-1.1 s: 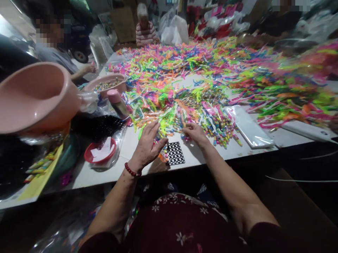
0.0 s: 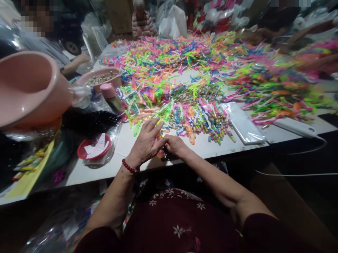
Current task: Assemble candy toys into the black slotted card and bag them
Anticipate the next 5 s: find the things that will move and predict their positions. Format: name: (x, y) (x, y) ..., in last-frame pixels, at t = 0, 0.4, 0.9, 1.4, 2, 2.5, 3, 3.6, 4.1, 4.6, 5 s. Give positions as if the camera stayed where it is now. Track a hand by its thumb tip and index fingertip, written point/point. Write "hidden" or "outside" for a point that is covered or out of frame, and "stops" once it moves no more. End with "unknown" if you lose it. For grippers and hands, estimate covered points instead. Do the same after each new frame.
black slotted card: (166, 152) (173, 150) (172, 148) (175, 149) (175, 148) (169, 151) (167, 154) (172, 150) (179, 147) (177, 148) (175, 148)
orange candy toy: (190, 134) (190, 134) (190, 134) (190, 134) (205, 128) (178, 137) (167, 138) (169, 143) hidden hidden hidden
blue candy toy: hidden hidden hidden hidden hidden hidden hidden hidden hidden (183, 130) (195, 124)
left hand: (168, 138)/(167, 122) (168, 139)/(166, 120) (168, 139)/(166, 120) (168, 139)/(165, 118) (167, 139)/(163, 119) (168, 139)/(165, 119) (168, 141)/(172, 126) (170, 142)/(174, 127) (170, 138)/(170, 121) stops
right hand: (163, 143)/(162, 144) (185, 124)/(182, 121) (192, 124)/(188, 123) (191, 130)/(191, 128) (199, 123)/(198, 122) (170, 145)/(168, 145) (168, 147)/(167, 146) (166, 146)/(165, 146) (197, 127)/(197, 125) (184, 128)/(186, 129) (179, 133)/(181, 134)

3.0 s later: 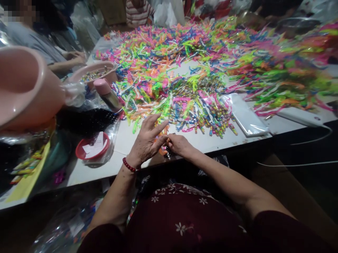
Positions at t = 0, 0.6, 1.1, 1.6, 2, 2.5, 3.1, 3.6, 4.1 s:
black slotted card: (167, 150) (172, 145) (179, 143) (177, 144) (175, 144) (171, 146) (172, 145) (177, 143) (171, 145)
blue candy toy: hidden hidden hidden (183, 125) (195, 118) (173, 137) (165, 143) hidden hidden
green candy toy: hidden hidden hidden hidden hidden hidden hidden (185, 113) (180, 130)
left hand: (167, 138)/(171, 121) (169, 138)/(173, 122) (169, 134)/(169, 116) (169, 136)/(170, 117) (169, 137)/(170, 117) (170, 137)/(170, 118) (162, 130)/(169, 115) (170, 133)/(169, 127) (171, 134)/(171, 123)
right hand: (168, 143)/(167, 141) (166, 142)/(165, 142) (197, 121)/(198, 119) (184, 123)/(186, 124) (179, 128)/(180, 128) (171, 144)/(168, 144) (172, 142)/(168, 141) (184, 122)/(183, 121) (173, 145)/(173, 143)

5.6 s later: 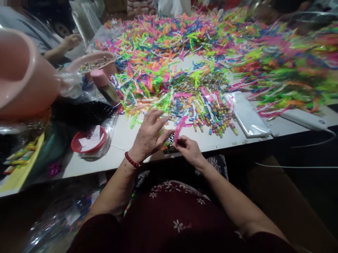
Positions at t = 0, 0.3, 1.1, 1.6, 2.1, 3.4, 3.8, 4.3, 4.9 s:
black slotted card: (170, 143) (173, 140) (176, 143) (177, 144) (178, 144) (178, 144) (177, 144) (181, 143) (183, 141)
pink candy toy: (180, 127) (171, 142) hidden hidden hidden hidden hidden hidden hidden
blue candy toy: hidden hidden (182, 111) (176, 112) (173, 122) hidden hidden hidden hidden
left hand: (173, 131)/(172, 119) (174, 133)/(172, 118) (166, 133)/(172, 117) (172, 135)/(172, 112) (175, 136)/(175, 109) (177, 134)/(180, 110) (178, 135)/(181, 109) (178, 133)/(181, 114) (179, 134)/(182, 112)
right hand: (173, 143)/(175, 144) (173, 147)/(172, 149) (198, 123)/(196, 121) (172, 130)/(173, 131) (173, 130)/(172, 131) (177, 133)/(175, 134) (177, 133)/(177, 135) (181, 130)/(180, 128) (191, 131)/(192, 131)

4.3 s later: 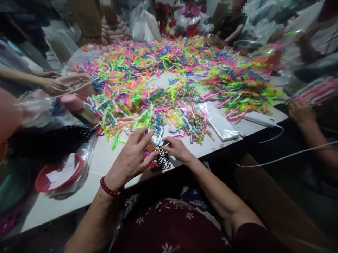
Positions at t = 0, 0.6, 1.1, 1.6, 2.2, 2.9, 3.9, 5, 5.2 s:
blue candy toy: hidden (184, 134) (156, 146) hidden hidden hidden hidden hidden hidden
blue candy toy: hidden hidden hidden hidden (168, 127) (161, 146) hidden hidden hidden
pink candy toy: hidden hidden hidden hidden hidden hidden (175, 128) (164, 136) (173, 152)
right hand: (163, 144)/(162, 142) (172, 144)/(173, 144) (160, 153)/(159, 155) (183, 126)/(184, 121) (167, 145)/(168, 140) (164, 157)/(161, 156) (181, 140)/(180, 140) (164, 155)/(165, 153) (164, 156)/(162, 155)

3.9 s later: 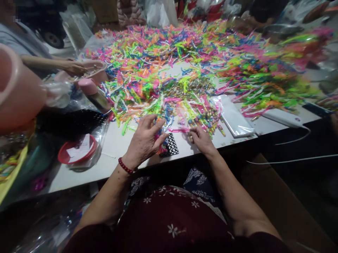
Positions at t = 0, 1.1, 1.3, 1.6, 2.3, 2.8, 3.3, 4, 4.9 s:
pink candy toy: (184, 120) (172, 126) (181, 142) (170, 143) (164, 142) (165, 147) hidden hidden hidden
yellow-green candy toy: hidden hidden hidden hidden (192, 111) (192, 112) (172, 140) (161, 143) hidden
left hand: (166, 135)/(167, 121) (169, 137)/(167, 120) (169, 138)/(167, 120) (170, 138)/(168, 121) (164, 134)/(168, 120) (165, 134)/(169, 120) (170, 138)/(169, 122) (163, 134)/(167, 121) (161, 135)/(163, 114)
right hand: (189, 132)/(188, 132) (171, 145)/(172, 143) (171, 145)/(169, 144) (173, 147)/(167, 145) (195, 120)/(195, 118) (187, 129)/(188, 127) (173, 150)/(170, 150) (168, 153)/(165, 151) (184, 122)/(185, 122)

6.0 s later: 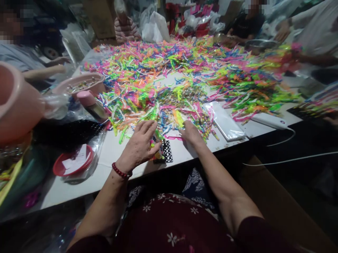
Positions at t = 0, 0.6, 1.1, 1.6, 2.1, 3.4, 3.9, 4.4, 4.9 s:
yellow-green candy toy: (179, 119) (171, 126) (162, 136) (158, 139) hidden hidden hidden hidden hidden
pale orange candy toy: hidden hidden hidden hidden (176, 119) (162, 141) hidden hidden hidden
yellow candy toy: hidden hidden hidden hidden hidden (180, 120) (183, 121) (172, 140) (160, 138)
left hand: (160, 143)/(161, 124) (160, 143)/(162, 124) (161, 143)/(162, 124) (161, 143)/(164, 124) (162, 144)/(164, 126) (165, 147)/(168, 131) (165, 147)/(166, 127) stops
right hand: (179, 131)/(180, 126) (169, 139)/(170, 139) (168, 143)/(167, 144) (169, 139)/(168, 138) (175, 128)/(176, 127) (166, 147)/(166, 147) (190, 129)/(187, 127) (168, 149)/(170, 150) (167, 149)/(167, 149)

